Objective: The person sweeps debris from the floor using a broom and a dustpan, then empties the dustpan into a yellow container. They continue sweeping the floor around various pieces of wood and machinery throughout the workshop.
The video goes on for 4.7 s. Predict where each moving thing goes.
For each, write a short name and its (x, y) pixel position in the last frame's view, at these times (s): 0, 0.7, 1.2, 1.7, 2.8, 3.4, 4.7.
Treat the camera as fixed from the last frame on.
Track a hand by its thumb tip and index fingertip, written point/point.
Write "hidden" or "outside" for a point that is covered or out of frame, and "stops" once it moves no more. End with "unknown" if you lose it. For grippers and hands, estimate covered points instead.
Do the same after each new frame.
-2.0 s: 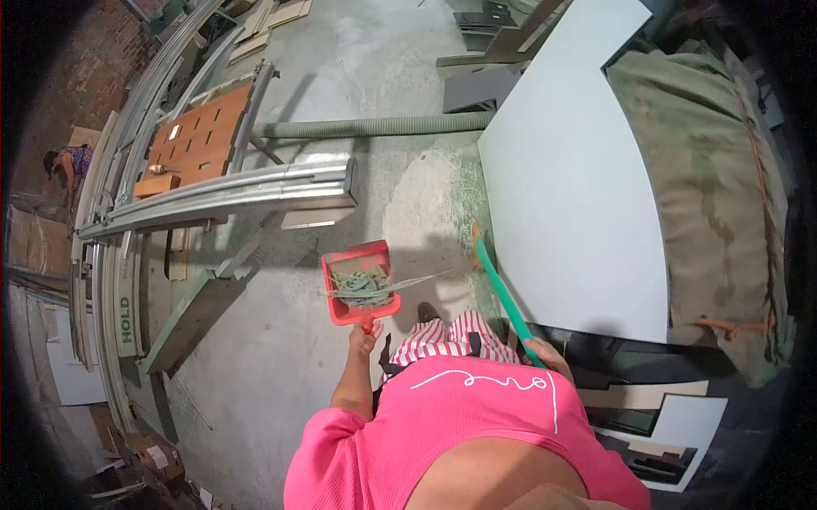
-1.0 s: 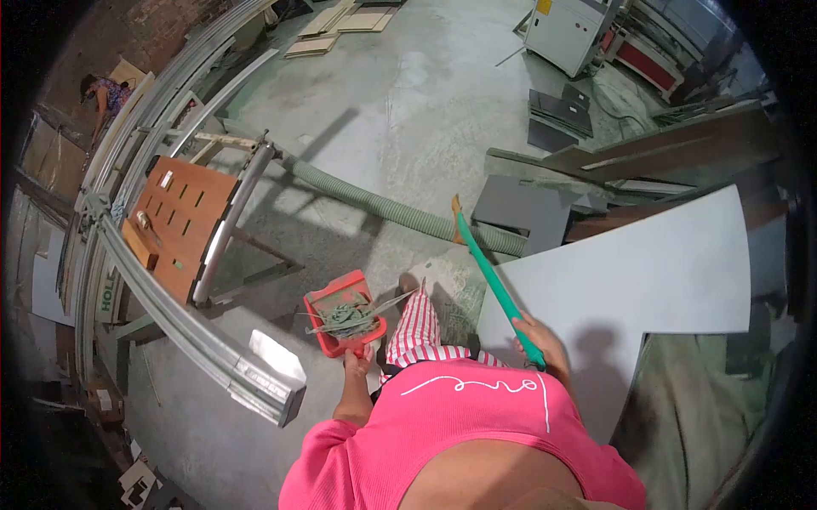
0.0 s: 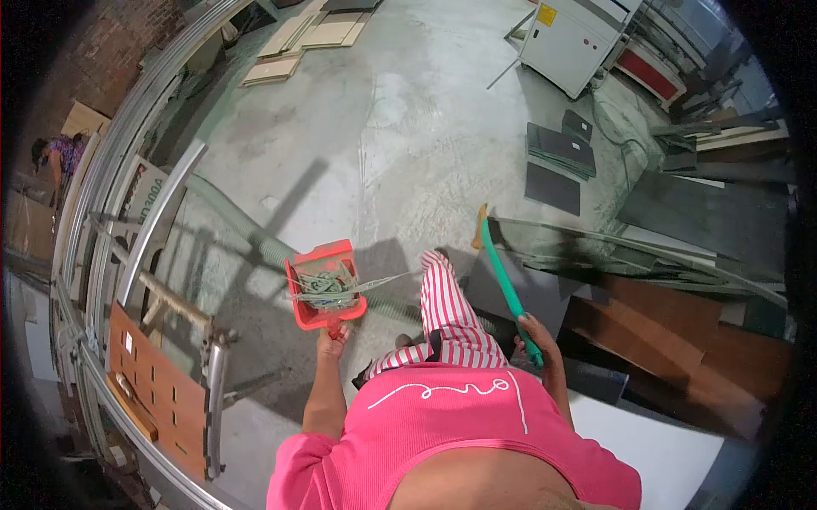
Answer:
red dustpan: (325, 287) (358, 147) (383, 81) (393, 29) outside outside outside
green-handled broom: (504, 280) (498, 110) (494, 54) (483, 15) outside outside outside
left hand: (325, 322)/(334, 320) (362, 172)/(368, 169) (380, 95)/(385, 96) (389, 39)/(393, 40) outside outside outside
right hand: (523, 317)/(520, 319) (522, 128)/(521, 136) (511, 65)/(511, 72) (494, 19)/(496, 25) outside outside outside

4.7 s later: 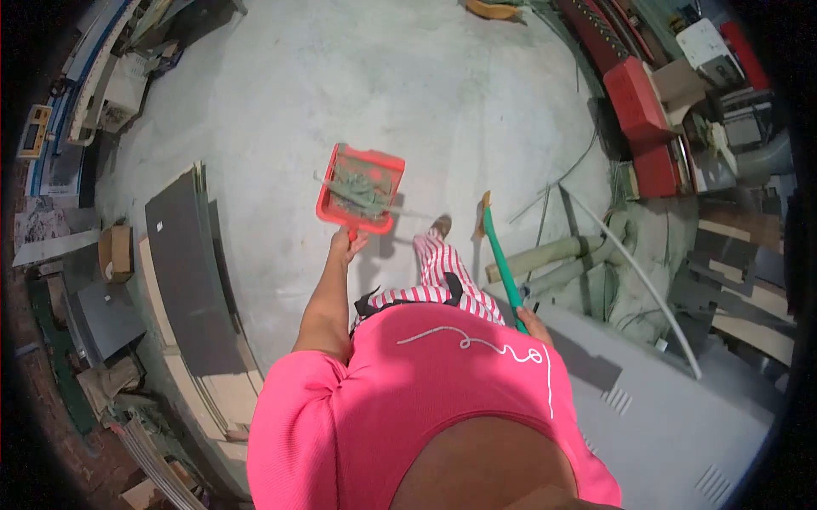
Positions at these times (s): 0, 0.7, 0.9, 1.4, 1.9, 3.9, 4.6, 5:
red dustpan: (360, 191) (400, 68) (414, 32) outside outside outside outside outside
green-handled broom: (502, 264) (547, 80) (550, 49) (554, 13) outside outside outside (397, 11)
left hand: (349, 224)/(355, 225) (397, 89)/(405, 90) (412, 48)/(418, 49) outside outside outside outside outside
right hand: (520, 310)/(519, 305) (571, 103)/(570, 114) (570, 62)/(570, 74) (568, 21)/(566, 30) outside outside outside outside

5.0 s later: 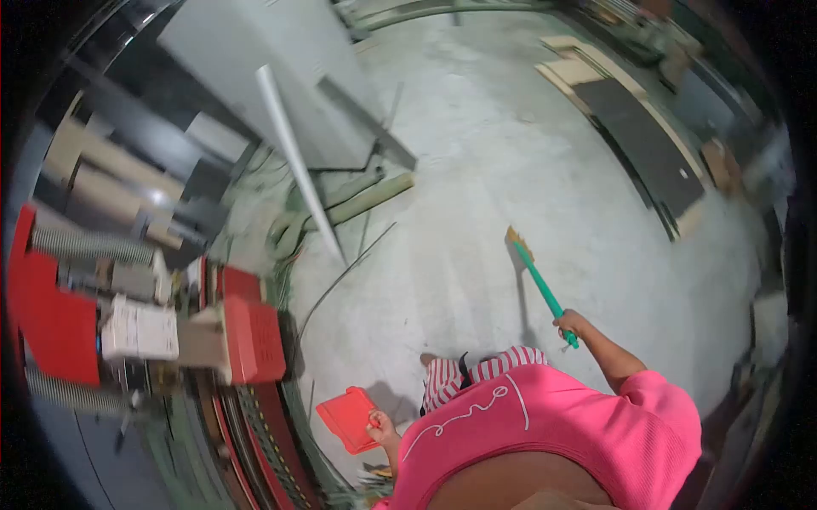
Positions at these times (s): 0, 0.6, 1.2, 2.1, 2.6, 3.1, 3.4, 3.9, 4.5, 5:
red dustpan: (351, 419) (409, 271) (478, 183) (642, 193) (695, 198) (701, 204) (715, 208) (739, 193) (740, 174) (743, 166)
green-handled broom: (540, 284) (586, 297) (613, 311) (686, 318) (720, 306) (740, 302) (753, 299) (755, 285) (770, 237) (773, 221)
left hand: (368, 424)/(366, 414) (402, 280)/(411, 281) (467, 195)/(474, 203) (632, 197)/(634, 201) (686, 196)/(687, 199) (697, 203)/(698, 207) (712, 208)/(712, 215) (737, 193)/(737, 200) (738, 174)/(739, 178) (742, 163)/(743, 168)
right hand: (555, 324)/(560, 328) (575, 315)/(574, 321) (594, 322)/(590, 327) (678, 328)/(674, 330) (715, 313)/(712, 314) (733, 302)/(732, 303) (749, 302)/(747, 303) (751, 293)/(749, 297) (769, 243)/(769, 246) (772, 225)/(771, 228)

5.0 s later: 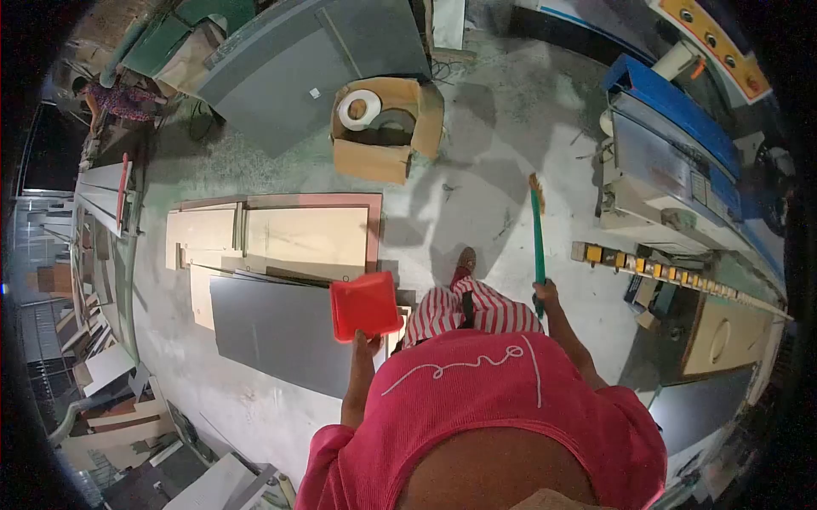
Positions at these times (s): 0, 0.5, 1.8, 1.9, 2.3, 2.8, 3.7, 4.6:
red dustpan: (365, 306) (383, 195) (381, 101) (396, 85) (435, 31) outside outside outside
green-handled broom: (537, 240) (520, 160) (528, 64) (537, 53) (536, 22) outside (525, 10) outside
left hand: (355, 323)/(367, 323) (373, 216)/(383, 220) (365, 111)/(371, 117) (380, 98)/(385, 102) (422, 45)/(426, 48) (433, 3)/(434, 7) outside outside
right hand: (533, 283)/(537, 284) (518, 190)/(518, 196) (522, 73)/(520, 79) (535, 61)/(535, 66) (542, 37)/(542, 42) outside (509, 9)/(508, 13) outside/(528, 3)

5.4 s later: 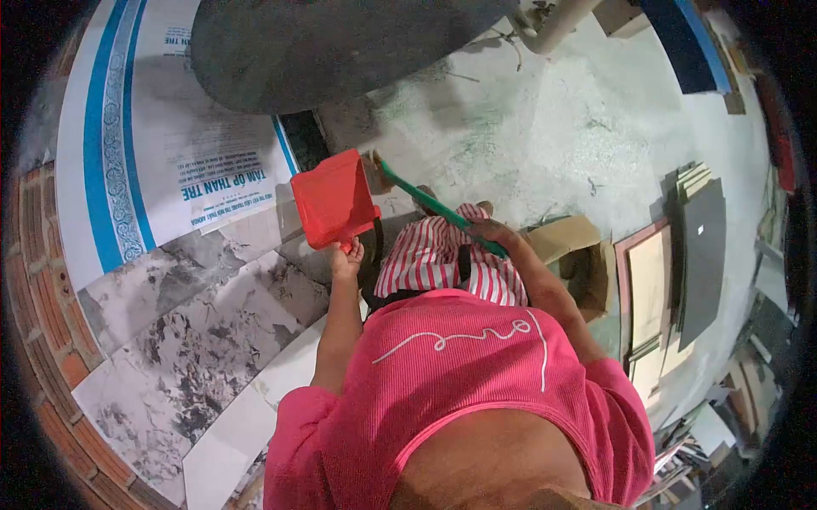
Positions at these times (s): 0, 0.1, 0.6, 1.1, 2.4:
red dustpan: (334, 200) (335, 201) (348, 212) (346, 169) (310, 165)
green-handled broom: (431, 204) (447, 200) (570, 198) (419, 159) (405, 130)
left hand: (336, 240)/(346, 237) (338, 242)/(347, 239) (349, 248)/(357, 245) (321, 213)/(331, 210) (280, 214)/(289, 213)
right hand: (479, 233)/(477, 223) (495, 232)/(493, 225) (579, 243)/(576, 238) (436, 194)/(435, 185) (417, 162)/(419, 156)

